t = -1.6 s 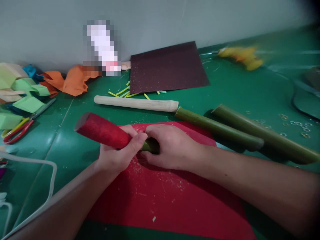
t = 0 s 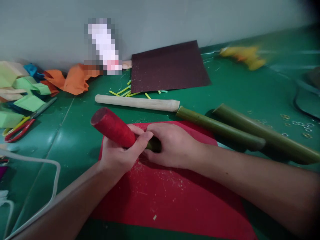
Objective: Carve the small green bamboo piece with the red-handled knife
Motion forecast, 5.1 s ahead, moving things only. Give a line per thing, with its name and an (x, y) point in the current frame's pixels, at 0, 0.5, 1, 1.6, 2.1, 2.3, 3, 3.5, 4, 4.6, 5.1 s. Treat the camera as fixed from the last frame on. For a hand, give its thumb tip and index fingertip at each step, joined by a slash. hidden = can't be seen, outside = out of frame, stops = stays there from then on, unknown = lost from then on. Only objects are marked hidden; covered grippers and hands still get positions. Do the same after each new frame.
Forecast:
red-handled carving knife: (119, 132) (118, 135) (107, 130) (110, 138) (116, 135) (117, 136) (117, 134) (112, 136) (116, 133) (99, 128) (121, 134)
small green bamboo piece: (155, 145) (155, 145) (151, 144) (153, 144) (155, 145) (156, 145) (155, 145) (153, 144) (154, 144) (148, 143) (155, 145)
left hand: (147, 131)/(144, 136) (150, 136)/(142, 148) (142, 127)/(139, 137) (145, 130)/(142, 139) (150, 135)/(143, 146) (148, 133)/(143, 140) (149, 135)/(143, 146) (144, 129)/(141, 136) (147, 133)/(140, 147) (137, 121)/(134, 136) (151, 136)/(143, 147)

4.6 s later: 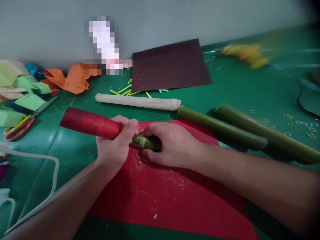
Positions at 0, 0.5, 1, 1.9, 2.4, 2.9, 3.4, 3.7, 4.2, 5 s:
red-handled carving knife: (100, 127) (122, 133) (107, 130) (122, 132) (113, 130) (116, 133) (117, 132) (112, 134) (120, 133) (120, 132)
small green bamboo piece: (149, 143) (156, 144) (151, 143) (157, 144) (153, 143) (156, 143) (155, 144) (154, 144) (156, 144) (157, 144)
left hand: (138, 120)/(135, 135) (152, 135)/(144, 147) (144, 128)/(140, 138) (154, 136)/(145, 145) (146, 129)/(140, 143) (149, 132)/(143, 140) (150, 133)/(142, 147) (145, 129)/(142, 138) (152, 135)/(143, 147) (152, 135)/(143, 147)

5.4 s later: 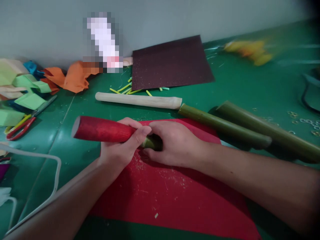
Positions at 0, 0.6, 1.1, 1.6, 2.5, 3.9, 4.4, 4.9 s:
red-handled carving knife: (111, 131) (123, 130) (117, 130) (122, 128) (121, 129) (120, 131) (114, 127) (121, 129)
left hand: (149, 128)/(144, 136) (156, 135)/(147, 145) (149, 131)/(143, 143) (151, 131)/(145, 141) (149, 131)/(143, 140) (153, 134)/(145, 145) (146, 129)/(142, 142) (149, 129)/(142, 138)

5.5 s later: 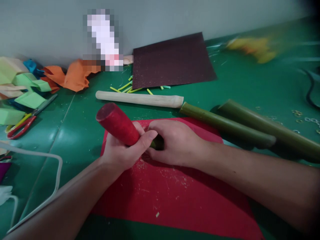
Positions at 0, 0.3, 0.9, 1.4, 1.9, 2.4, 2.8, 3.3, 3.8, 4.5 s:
red-handled carving knife: (122, 128) (105, 124) (124, 130) (117, 129) (110, 129) (122, 131) (116, 130) (118, 131) (119, 131) (111, 129)
small green bamboo piece: (158, 143) (152, 141) (159, 143) (157, 142) (154, 142) (158, 142) (157, 142) (157, 142) (158, 143) (155, 141)
left hand: (154, 132)/(146, 142) (145, 122)/(142, 132) (155, 133)/(146, 144) (151, 130)/(144, 143) (147, 127)/(143, 137) (152, 132)/(146, 139) (149, 130)/(143, 143) (149, 130)/(145, 138) (152, 132)/(144, 144) (147, 128)/(143, 141)

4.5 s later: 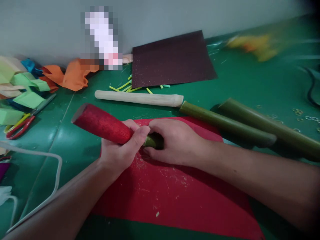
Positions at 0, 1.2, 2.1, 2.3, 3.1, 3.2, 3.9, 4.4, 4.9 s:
red-handled carving knife: (110, 129) (122, 131) (114, 130) (108, 129) (107, 130) (111, 132) (115, 131) (121, 126) (120, 131)
small green bamboo piece: (154, 141) (159, 142) (156, 141) (154, 141) (154, 141) (156, 141) (159, 142) stops
left hand: (146, 127)/(143, 141) (153, 134)/(146, 145) (148, 129)/(145, 136) (145, 127)/(142, 140) (144, 127)/(143, 138) (148, 130)/(142, 143) (152, 133)/(144, 146) (155, 132)/(145, 140) (155, 135)/(144, 147)

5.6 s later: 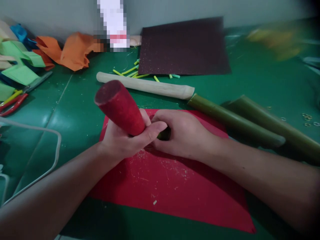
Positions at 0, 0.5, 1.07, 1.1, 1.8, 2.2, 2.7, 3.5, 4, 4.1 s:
red-handled carving knife: (125, 113) (111, 115) (125, 112) (126, 112) (121, 109) (123, 109) (129, 112) (126, 110) (114, 106) (116, 104)
small green bamboo piece: (165, 134) (159, 131) (164, 132) (164, 133) (162, 132) (163, 132) (164, 134) (164, 133) (159, 131) (159, 131)
left hand: (162, 122)/(150, 134) (157, 113)/(150, 121) (161, 121)/(151, 133) (161, 122)/(151, 133) (159, 117)/(150, 132) (161, 117)/(151, 128) (165, 123)/(150, 135) (167, 119)/(150, 133) (159, 107)/(148, 121) (161, 106)/(147, 125)
right hand: (151, 137)/(154, 132) (151, 137)/(153, 129) (151, 137)/(154, 131) (151, 137)/(153, 131) (151, 137)/(153, 130) (151, 137)/(151, 129) (151, 137)/(154, 132) (150, 137)/(155, 132) (150, 137)/(149, 127) (150, 138)/(149, 127)

